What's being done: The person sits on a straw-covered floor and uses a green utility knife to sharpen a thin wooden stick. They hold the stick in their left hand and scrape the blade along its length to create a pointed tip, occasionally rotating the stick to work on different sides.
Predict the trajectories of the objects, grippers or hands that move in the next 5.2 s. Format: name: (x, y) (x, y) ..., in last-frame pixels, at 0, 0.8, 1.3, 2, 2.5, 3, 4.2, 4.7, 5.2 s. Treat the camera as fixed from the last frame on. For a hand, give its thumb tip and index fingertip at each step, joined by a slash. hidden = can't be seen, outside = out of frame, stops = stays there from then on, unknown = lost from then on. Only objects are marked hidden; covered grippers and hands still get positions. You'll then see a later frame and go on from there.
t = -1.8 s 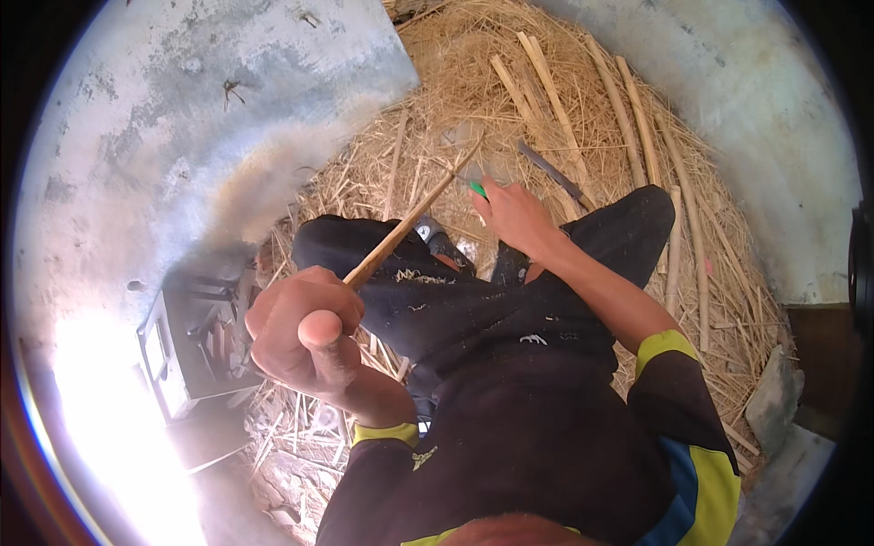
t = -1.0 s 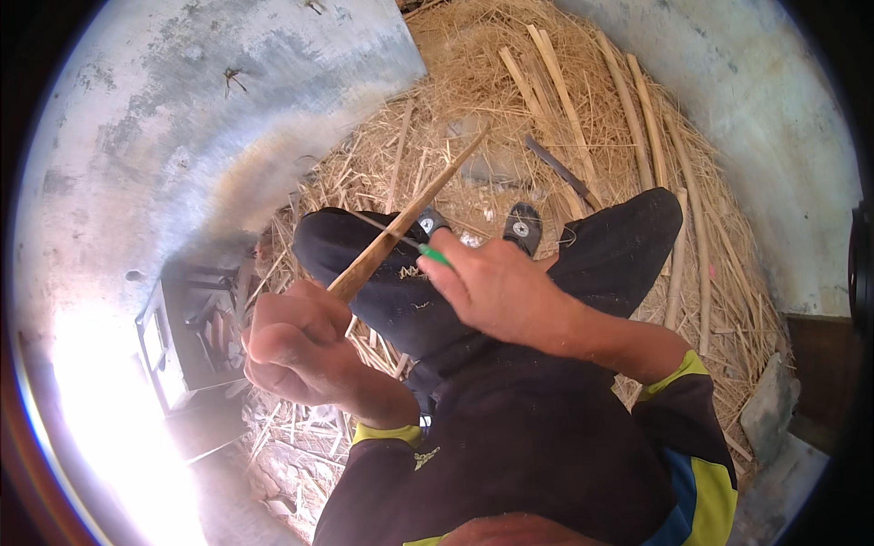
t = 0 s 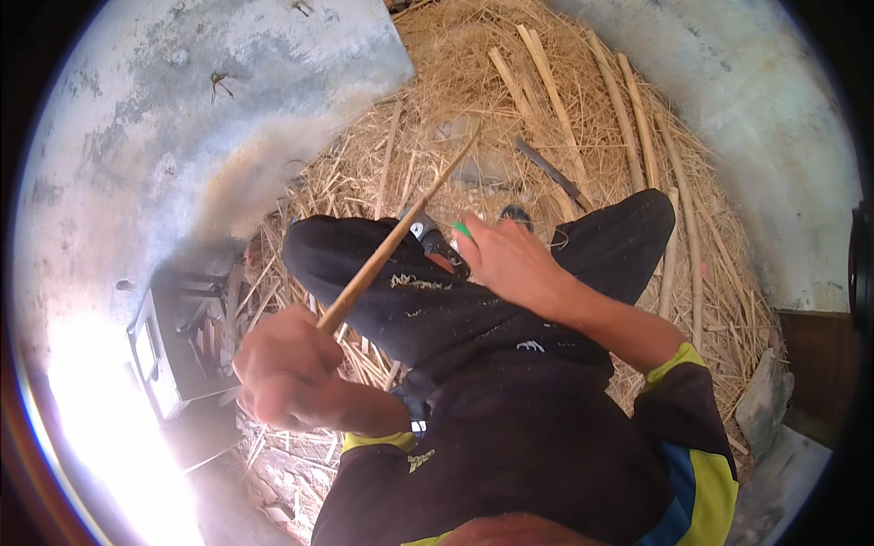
thin wooden stick: (402, 229) (406, 223) (370, 239) (397, 260) (409, 227) (410, 208) (395, 212) (398, 201) (408, 242)
green utility knife: (459, 227) (480, 198) (414, 269) (402, 290) (464, 254) (435, 233) (440, 192) (456, 184) (407, 256)
left hand: (254, 420)/(306, 378) (268, 398)/(309, 361) (260, 330)/(244, 306) (247, 318)/(313, 321) (282, 273)/(323, 291) (230, 289)/(308, 297) (209, 291)/(273, 313) (204, 286)/(267, 302) (272, 274)/(315, 312)
right hand: (451, 241)/(466, 238) (478, 211)/(490, 206) (415, 288)/(439, 278) (414, 306)/(433, 294) (457, 264)/(470, 257) (434, 244)/(454, 245) (430, 206)/(449, 209) (449, 194)/(463, 190) (411, 270)/(427, 254)

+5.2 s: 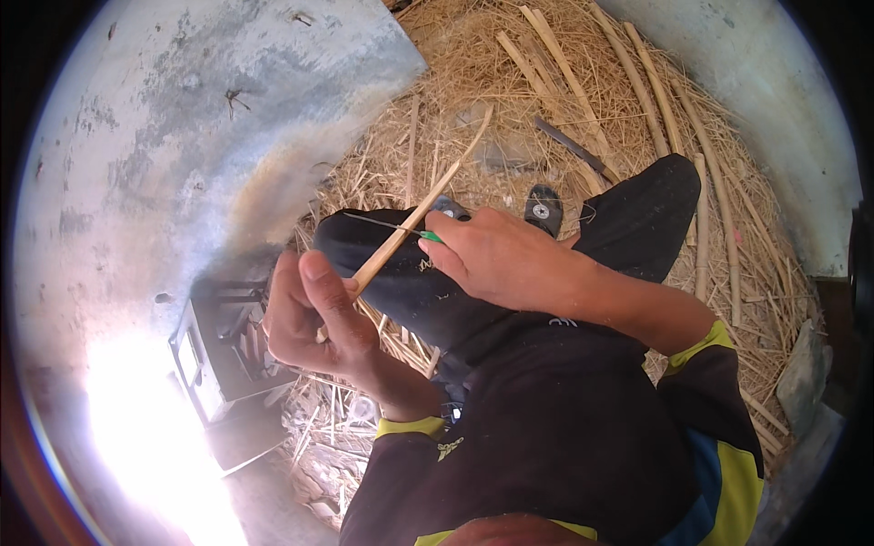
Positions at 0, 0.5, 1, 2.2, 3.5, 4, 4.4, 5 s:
thin wooden stick: (417, 216) (411, 220) (395, 195) (405, 188) (409, 202) (406, 187) (402, 178) (407, 172)
green utility knife: (426, 235) (418, 234) (519, 181) (461, 177) (464, 196) (449, 194) (471, 175) (467, 160)
left hand: (289, 253)/(336, 290) (284, 246)/(330, 273) (252, 236)/(309, 263) (238, 256)/(308, 276) (284, 222)/(323, 280) (256, 227)/(307, 267) (236, 237)/(292, 268) (231, 230)/(281, 265)
right hand: (430, 247)/(446, 231) (428, 245)/(442, 232) (514, 188)/(522, 180) (459, 190)/(470, 184) (464, 209)/(481, 206) (453, 199)/(468, 198) (460, 186)/(474, 187) (468, 169)/(480, 169)

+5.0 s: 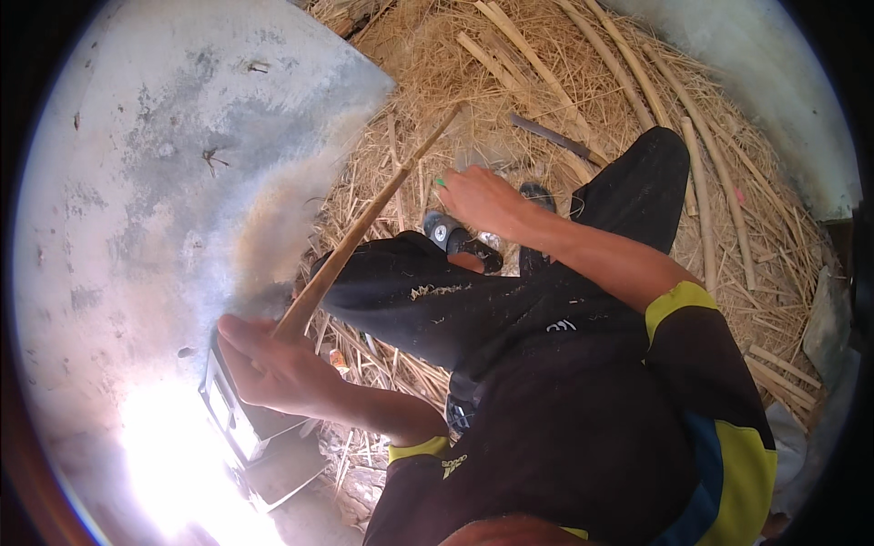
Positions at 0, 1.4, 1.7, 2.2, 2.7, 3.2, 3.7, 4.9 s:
thin wooden stick: (363, 224) (374, 233) (361, 235) (358, 251) (355, 245) (357, 230) (353, 230) (339, 253)
green utility knife: (440, 182) (416, 206) (432, 186) (396, 249) (404, 221) (416, 192) (426, 184) (424, 205)
left hand: (214, 316)/(267, 332) (239, 317)/(288, 327) (231, 314)/(281, 317) (241, 322)/(294, 323) (239, 320)/(293, 328) (233, 322)/(288, 329) (228, 323)/(285, 332) (244, 296)/(294, 312)
right hand: (441, 191)/(455, 187) (428, 218)/(438, 206) (434, 199)/(447, 195) (404, 263)/(419, 249) (413, 237)/(431, 226) (416, 198)/(430, 190) (424, 195)/(439, 191) (421, 219)/(434, 209)

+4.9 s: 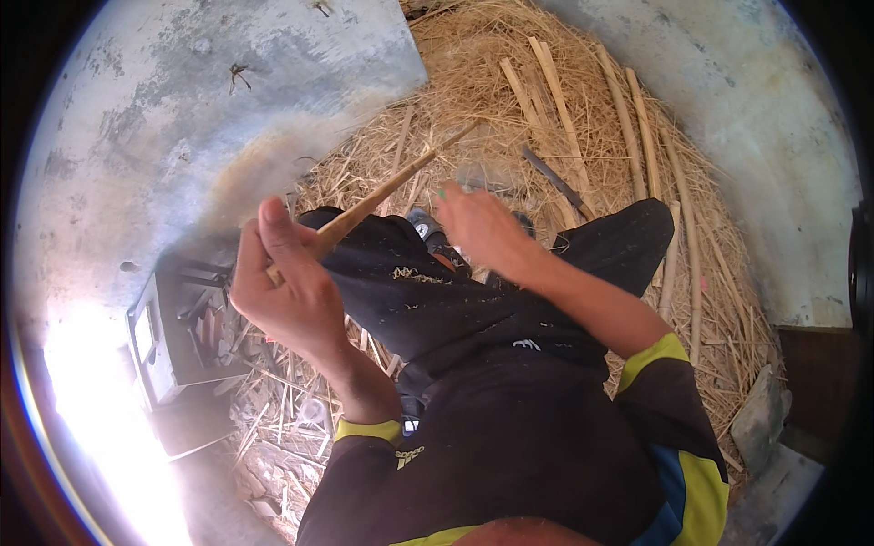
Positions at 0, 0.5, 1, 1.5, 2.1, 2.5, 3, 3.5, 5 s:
thin wooden stick: (381, 194) (374, 201) (394, 226) (414, 226) (417, 226) (434, 215) (425, 215) (417, 220) (454, 156)
green utility knife: (441, 192) (440, 182) (441, 256) (429, 259) (433, 240) (440, 239) (457, 246) (418, 242) (444, 181)
left hand: (265, 199)/(305, 239) (282, 198)/(314, 231) (324, 263)/(353, 293) (301, 278)/(349, 310) (297, 265)/(346, 299) (368, 224)/(376, 271) (289, 277)/(316, 318) (246, 230)/(322, 285) (219, 187)/(318, 179)
right hand: (435, 204)/(448, 200) (437, 189)/(449, 192) (441, 260)/(441, 268) (430, 259)/(447, 267) (422, 257)/(448, 269) (443, 227)/(460, 239) (463, 251)/(471, 279) (422, 240)/(454, 255) (456, 190)/(466, 195)

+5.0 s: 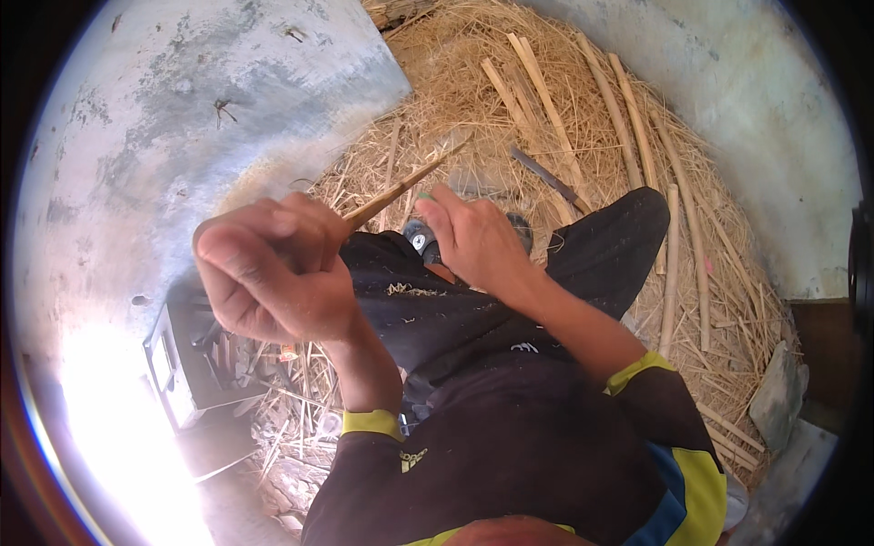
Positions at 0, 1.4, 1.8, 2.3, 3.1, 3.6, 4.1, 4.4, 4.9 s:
thin wooden stick: (393, 192) (388, 210) (391, 209) (388, 199) (389, 205) (382, 209) (386, 217) (359, 251) (385, 230)
green utility knife: (422, 197) (442, 206) (419, 214) (441, 187) (396, 232) (410, 223) (395, 224) (401, 213) (436, 200)
left hand: (192, 254)/(275, 232) (196, 292)/(262, 260) (188, 297)/(248, 266) (186, 311)/(239, 287) (190, 304)/(244, 296) (214, 340)/(272, 315) (213, 317)/(257, 304) (196, 302)/(253, 283) (204, 304)/(264, 277)
right hand: (433, 205)/(446, 207) (434, 224)/(449, 220) (425, 217)/(441, 212) (436, 201)/(452, 198) (391, 249)/(406, 237) (413, 230)/(427, 225) (404, 237)/(418, 227) (420, 222)/(431, 210) (432, 213)/(442, 219)

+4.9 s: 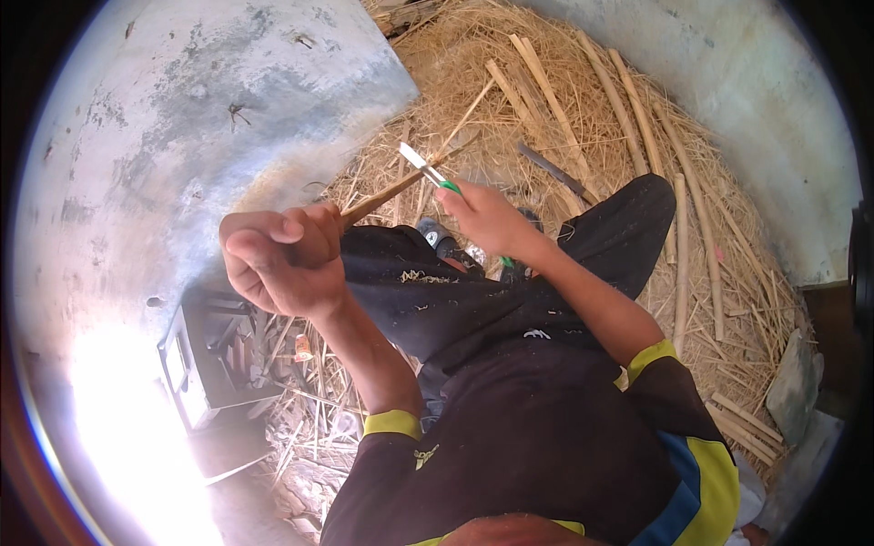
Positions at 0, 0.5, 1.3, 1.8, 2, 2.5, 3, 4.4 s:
thin wooden stick: (396, 190) (401, 177) (387, 119) (349, 61) (342, 50) (329, 70) (338, 76) (363, 67)
green utility knife: (445, 184) (440, 169) (515, 195) (522, 199) stops
long dark machete: (554, 171) (554, 171) (554, 171) (554, 173) (554, 178) (529, 100) outside (447, 114)
left hand: (224, 255)/(283, 233) (218, 275)/(281, 250) (165, 137)/(211, 130) (178, 43)/(224, 32) (188, 20)/(233, 12) (195, 23)/(235, 18) (208, 7)/(253, 14) (194, 19)/(246, 14)
right hand: (442, 197)/(452, 205) (433, 215)/(447, 210) (517, 223)/(528, 219) (586, 208)/(594, 199) (583, 212)/(589, 206) (562, 142)/(569, 141) (516, 77)/(514, 80) (481, 172)/(494, 185)

